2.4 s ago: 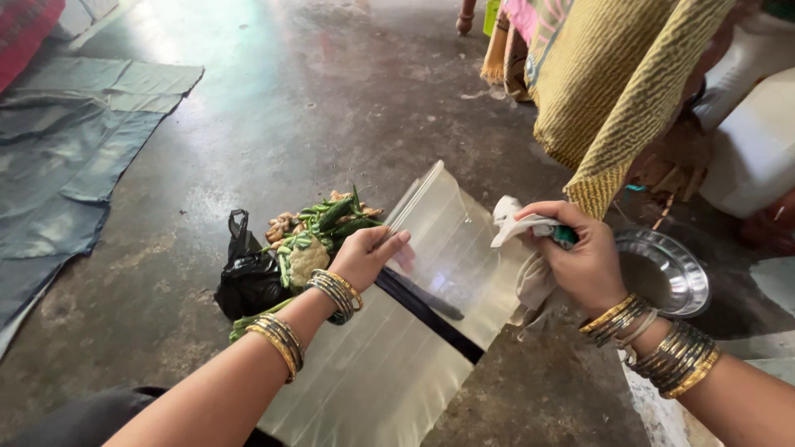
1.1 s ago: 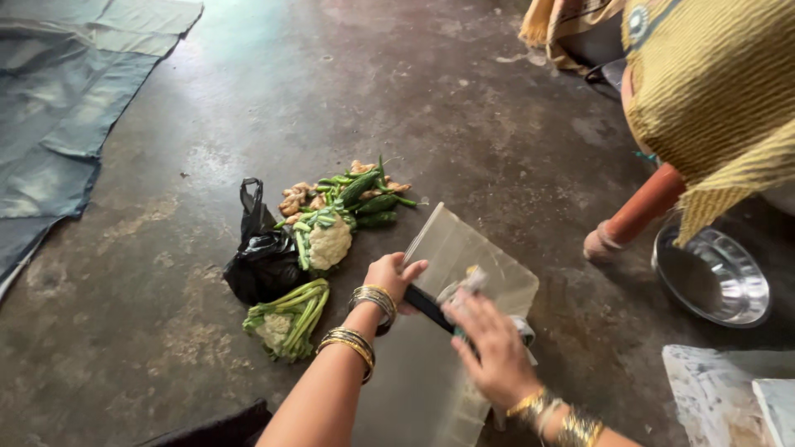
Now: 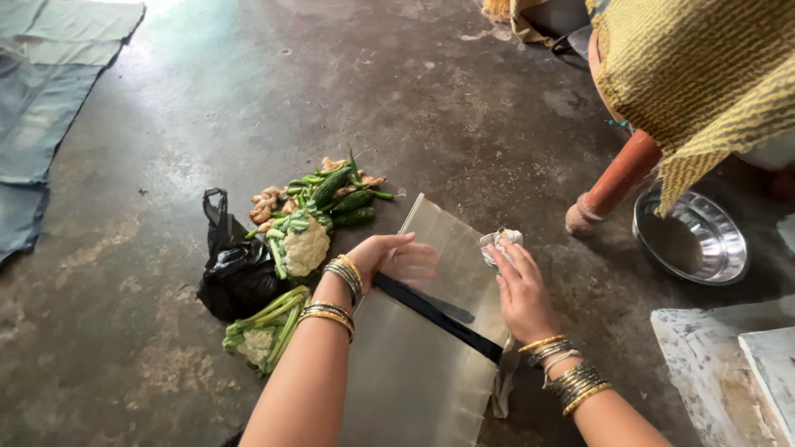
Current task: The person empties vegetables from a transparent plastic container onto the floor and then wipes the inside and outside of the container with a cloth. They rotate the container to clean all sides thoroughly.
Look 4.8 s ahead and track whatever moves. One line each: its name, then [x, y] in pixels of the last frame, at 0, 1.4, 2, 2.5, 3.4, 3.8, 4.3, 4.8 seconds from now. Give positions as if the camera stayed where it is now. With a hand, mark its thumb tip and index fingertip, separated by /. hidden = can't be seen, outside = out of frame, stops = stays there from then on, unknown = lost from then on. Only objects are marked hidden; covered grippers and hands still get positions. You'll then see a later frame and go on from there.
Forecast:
transparent plastic container: [429, 329] [414, 352] [418, 352] [431, 325] [426, 326] [428, 309] [509, 343] [508, 286]
off-white cloth with green patch: [502, 255] [475, 247] [454, 414] [448, 430] outside [485, 387] [739, 342] [581, 244]
left hand: [409, 238]/[428, 253] [385, 299]/[386, 311] [351, 314]/[355, 331] [333, 332]/[361, 346] [342, 368]/[357, 353] [346, 406]/[354, 396] [449, 228]/[458, 241] [456, 147]/[478, 174]
right hand: [499, 277]/[490, 247] [468, 267]/[457, 238] outside/[397, 446] outside outside [472, 358]/[448, 326] [752, 257]/[710, 209] [537, 170]/[524, 130]

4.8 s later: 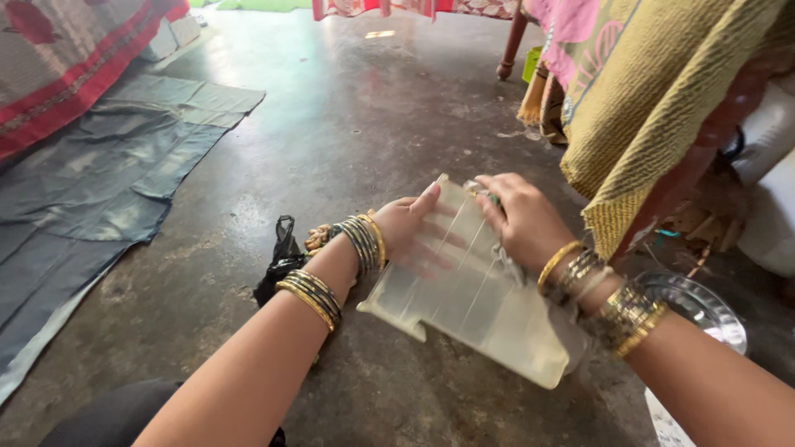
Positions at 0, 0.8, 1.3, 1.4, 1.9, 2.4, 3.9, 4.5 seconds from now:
transparent plastic container: [470, 283] [478, 265] [489, 254] [484, 254] [481, 250] [487, 249] [474, 258] [486, 253]
off-white cloth with green patch: [512, 248] [452, 179] [513, 261] [498, 247] [503, 233] [503, 273] [554, 376] [542, 369]
left hand: [436, 181]/[457, 206] [439, 157]/[462, 183] [445, 163]/[467, 193] [446, 160]/[467, 191] [446, 154]/[467, 181] [457, 167]/[452, 165] [443, 175]/[438, 168] [450, 168]/[443, 172]
right hand: [480, 195]/[477, 174] [457, 212]/[443, 178] [452, 282]/[416, 248] [457, 263]/[422, 231] [465, 244]/[441, 205] [490, 322]/[437, 278] [571, 249]/[551, 214] [545, 388]/[516, 365]

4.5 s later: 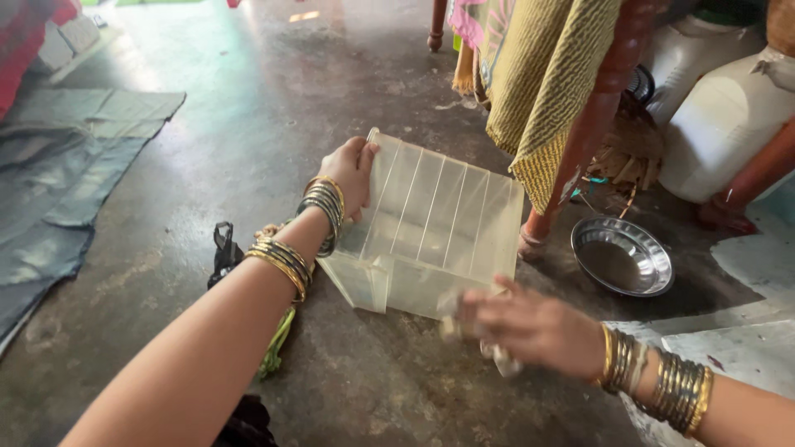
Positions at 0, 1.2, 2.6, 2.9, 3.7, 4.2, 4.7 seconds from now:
transparent plastic container: [426, 226] [401, 250] [419, 275] [411, 272] [411, 272] [411, 263] [410, 260]
off-white cloth with green patch: [484, 329] [531, 323] [500, 306] [495, 323] [471, 352] [472, 351] [426, 355]
left hand: [377, 145]/[374, 150] [473, 279]/[452, 274] [378, 258]/[382, 239] [398, 249]/[413, 234] [402, 290]/[429, 250] [395, 293]/[424, 249] [381, 268]/[417, 234]
right hand: [490, 346]/[460, 329] [545, 273]/[533, 259] [513, 266]/[504, 261] [498, 289]/[492, 284] [387, 326]/[394, 305] [398, 316]/[398, 305] [343, 345]/[338, 337]

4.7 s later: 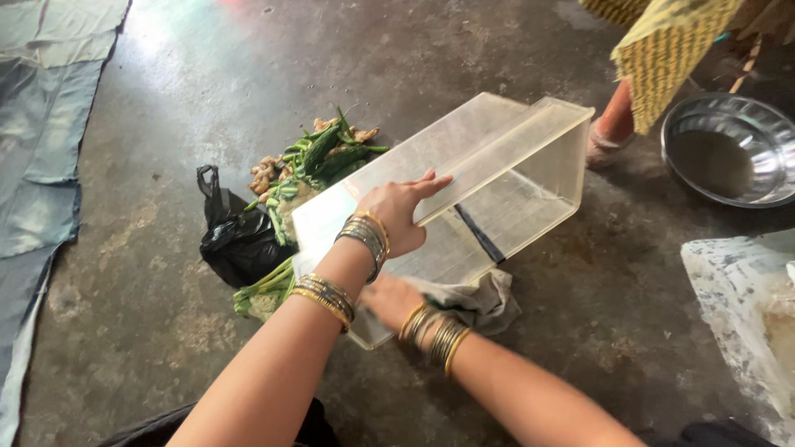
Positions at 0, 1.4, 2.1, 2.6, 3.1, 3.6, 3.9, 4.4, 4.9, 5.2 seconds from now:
transparent plastic container: [445, 211] [437, 211] [426, 208] [422, 211] [424, 212] [430, 217] [473, 238] [459, 213] [444, 208] [438, 211]
off-white cloth with green patch: [470, 302] [480, 266] [500, 260] [511, 251] [499, 254] [558, 280] [653, 267] [635, 258] [675, 253] [666, 272]
left hand: [408, 227]/[452, 173] [397, 206]/[445, 157] [392, 209]/[441, 163] [390, 208]/[438, 164] [389, 202]/[441, 159] [404, 201]/[446, 157] [413, 202]/[459, 151] [394, 173]/[419, 135] [438, 198]/[422, 158] [462, 314]/[440, 285]
right hand: [375, 300]/[367, 290] [461, 206]/[468, 193] [501, 221]/[480, 202] [512, 223]/[493, 206] [526, 249]/[503, 228] [613, 248]/[579, 232] [703, 239]/[658, 213] [688, 244]/[664, 181] [704, 221]/[721, 187] [698, 227]/[729, 188]

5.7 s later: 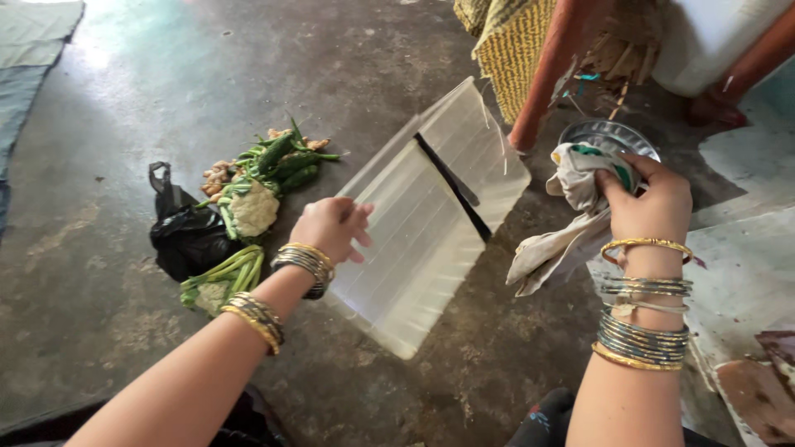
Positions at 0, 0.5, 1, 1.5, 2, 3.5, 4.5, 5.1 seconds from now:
transparent plastic container: [429, 221] [400, 222] [378, 211] [363, 204] [405, 202] [408, 225] [410, 222] [408, 216]
off-white cloth with green patch: [574, 211] [568, 224] [513, 242] [483, 271] [484, 267] [448, 170] [427, 166] [440, 172]
left hand: [371, 205]/[364, 227] [333, 203]/[329, 230] [310, 202]/[305, 229] [298, 188]/[291, 214] [326, 189]/[324, 214] [357, 158]/[357, 165] [377, 170]/[369, 158] [399, 186]/[369, 158]
right hand: [600, 171]/[621, 158] [639, 173]/[638, 187] [558, 194]/[537, 198] [455, 232]/[446, 247] [480, 217]/[479, 230] [450, 144]/[464, 127] [434, 174]/[421, 154] [435, 165]/[429, 151]

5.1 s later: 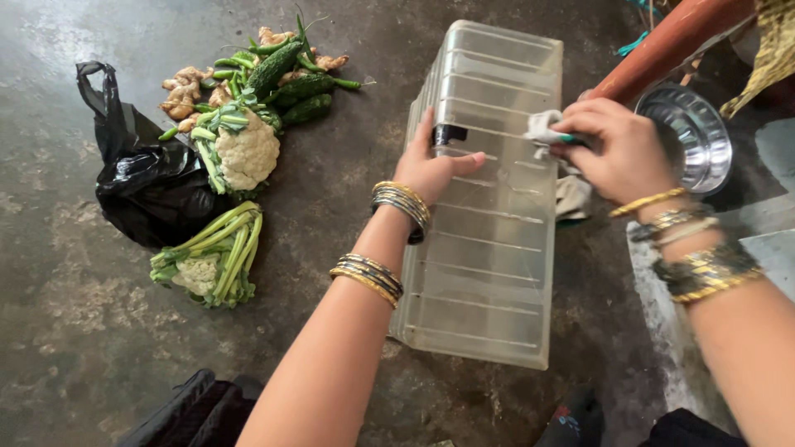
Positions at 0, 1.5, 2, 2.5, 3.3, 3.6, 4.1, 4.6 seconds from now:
transparent plastic container: [482, 199] [484, 190] [476, 188] [479, 190] [487, 188] [485, 187] [480, 182] [476, 186]
off-white cloth with green patch: [556, 155] [508, 93] [483, 83] [507, 38] [483, 24] [504, 59] [528, 111] [511, 130]
left hand: [482, 161]/[426, 107] [479, 157]/[431, 84] [471, 148]/[427, 87] [476, 148]/[431, 84] [472, 145]/[433, 85] [470, 143]/[430, 84] [467, 138]/[426, 80] [458, 103]/[424, 84]
right hand: [550, 143]/[546, 122] [512, 104]/[501, 84] [485, 105]/[476, 77] [510, 59]/[493, 36] [479, 32]/[476, 10] [467, 101]/[451, 78] [518, 162]/[494, 138] [483, 168]/[466, 143]

